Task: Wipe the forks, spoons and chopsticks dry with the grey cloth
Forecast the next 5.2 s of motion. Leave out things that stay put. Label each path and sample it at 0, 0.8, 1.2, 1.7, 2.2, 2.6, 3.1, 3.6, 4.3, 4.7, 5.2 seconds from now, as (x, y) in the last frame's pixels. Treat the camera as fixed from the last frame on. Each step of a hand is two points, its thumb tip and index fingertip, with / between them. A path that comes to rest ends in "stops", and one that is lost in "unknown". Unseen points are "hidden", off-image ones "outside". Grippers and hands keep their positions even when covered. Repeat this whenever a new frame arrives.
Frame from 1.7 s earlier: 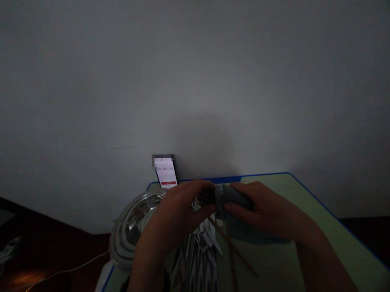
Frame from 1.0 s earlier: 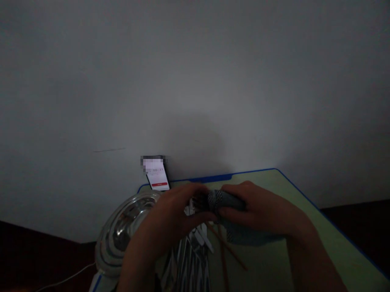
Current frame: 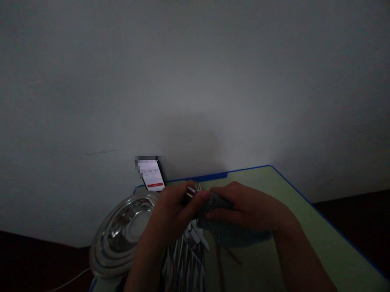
left hand: (203, 191)/(196, 207) (195, 202)/(192, 217) (195, 200)/(195, 209) (189, 186)/(190, 182) (205, 202)/(204, 208) (194, 192)/(194, 194) (207, 206)/(204, 216) (210, 195)/(204, 204) (197, 192)/(195, 200) (194, 194)/(192, 202) (181, 196)/(185, 199)
right hand: (207, 216)/(208, 211) (224, 205)/(223, 207) (219, 207)/(217, 212) (228, 198)/(223, 185) (211, 201)/(211, 205) (211, 191)/(213, 197) (239, 148)/(234, 148) (230, 152)/(222, 153) (210, 161)/(208, 163) (210, 162)/(207, 170) (216, 158)/(210, 156)

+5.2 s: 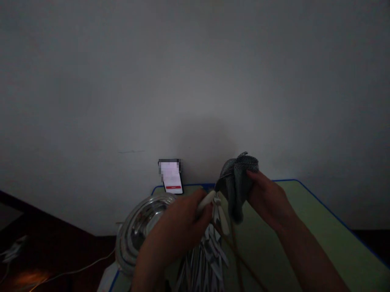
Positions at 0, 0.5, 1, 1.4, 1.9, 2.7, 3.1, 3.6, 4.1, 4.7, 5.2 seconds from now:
left hand: (211, 204)/(213, 207) (206, 209)/(213, 204) (216, 212)/(220, 205) (229, 203)/(224, 207) (226, 206)/(221, 210) (243, 204)/(238, 212) (241, 196)/(237, 205) (249, 203)/(243, 214) (251, 221)/(250, 228) (242, 219)/(242, 218) (244, 225)/(247, 222)
right hand: (248, 168)/(241, 164) (252, 166)/(245, 163) (229, 199)/(219, 191) (250, 166)/(241, 168) (250, 184)/(244, 186) (257, 187)/(255, 180) (253, 161)/(243, 167) (250, 180)/(242, 182) (255, 197)/(245, 201) (263, 189)/(243, 193) (247, 203)/(244, 200)

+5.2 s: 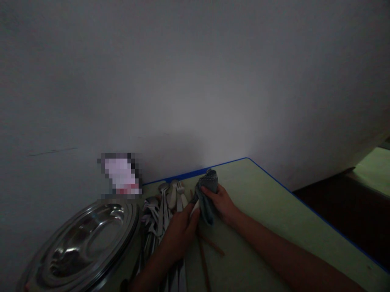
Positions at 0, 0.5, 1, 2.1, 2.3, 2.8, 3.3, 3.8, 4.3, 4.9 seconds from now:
left hand: (200, 210)/(205, 207) (199, 208)/(203, 216) (200, 207)/(203, 209) (197, 204)/(199, 213) (199, 206)/(200, 216) (203, 213)/(202, 222) (205, 219)/(207, 225) (203, 216)/(206, 222) (189, 203)/(191, 217) (196, 208)/(197, 222)
right hand: (202, 187)/(202, 186) (201, 188)/(200, 189) (215, 176)/(206, 183) (210, 186)/(206, 185) (208, 185)/(203, 188) (200, 195)/(196, 190) (205, 186)/(205, 179) (204, 188)/(203, 187) (203, 188)/(201, 185) (204, 184)/(202, 187)

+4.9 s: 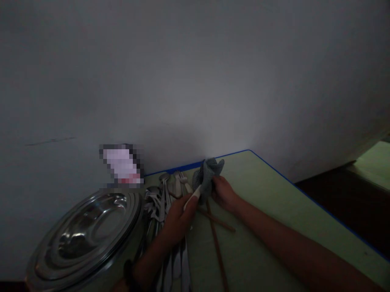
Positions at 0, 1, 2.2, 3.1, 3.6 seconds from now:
left hand: (197, 197)/(198, 210) (201, 211)/(209, 204) (198, 207)/(207, 201) (205, 212)/(215, 209) (205, 205)/(203, 197)
right hand: (206, 174)/(203, 177) (206, 174)/(204, 176) (221, 165)/(209, 169) (207, 171)/(203, 175) (206, 175)/(202, 181)

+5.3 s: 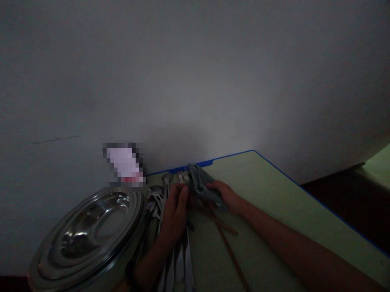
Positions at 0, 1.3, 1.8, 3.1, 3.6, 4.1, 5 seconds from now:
left hand: (186, 188)/(190, 193) (183, 189)/(188, 189) (187, 188)/(188, 187) (188, 187)/(190, 191) (191, 188)/(189, 188) (186, 185)/(185, 184) (166, 151)/(165, 147)
right hand: (207, 184)/(206, 192) (214, 173)/(207, 176) (209, 177)/(201, 174) (220, 169)/(210, 172) (211, 180)/(201, 189) (209, 183)/(199, 189) (185, 153)/(182, 163)

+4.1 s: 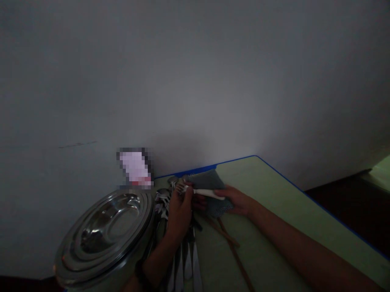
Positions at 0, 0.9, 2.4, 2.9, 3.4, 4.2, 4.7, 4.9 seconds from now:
left hand: (194, 186)/(192, 185) (182, 155)/(179, 152) (179, 175)/(177, 184) (175, 179)/(173, 187) (188, 184)/(195, 190) (182, 183)/(178, 195) (184, 179)/(181, 191) (174, 174)/(173, 182)
right hand: (214, 185)/(205, 191) (197, 157)/(194, 166) (193, 184)/(199, 188) (216, 188)/(217, 191) (207, 185)/(207, 190) (214, 189)/(210, 188) (198, 193)/(199, 190) (205, 182)/(205, 185)

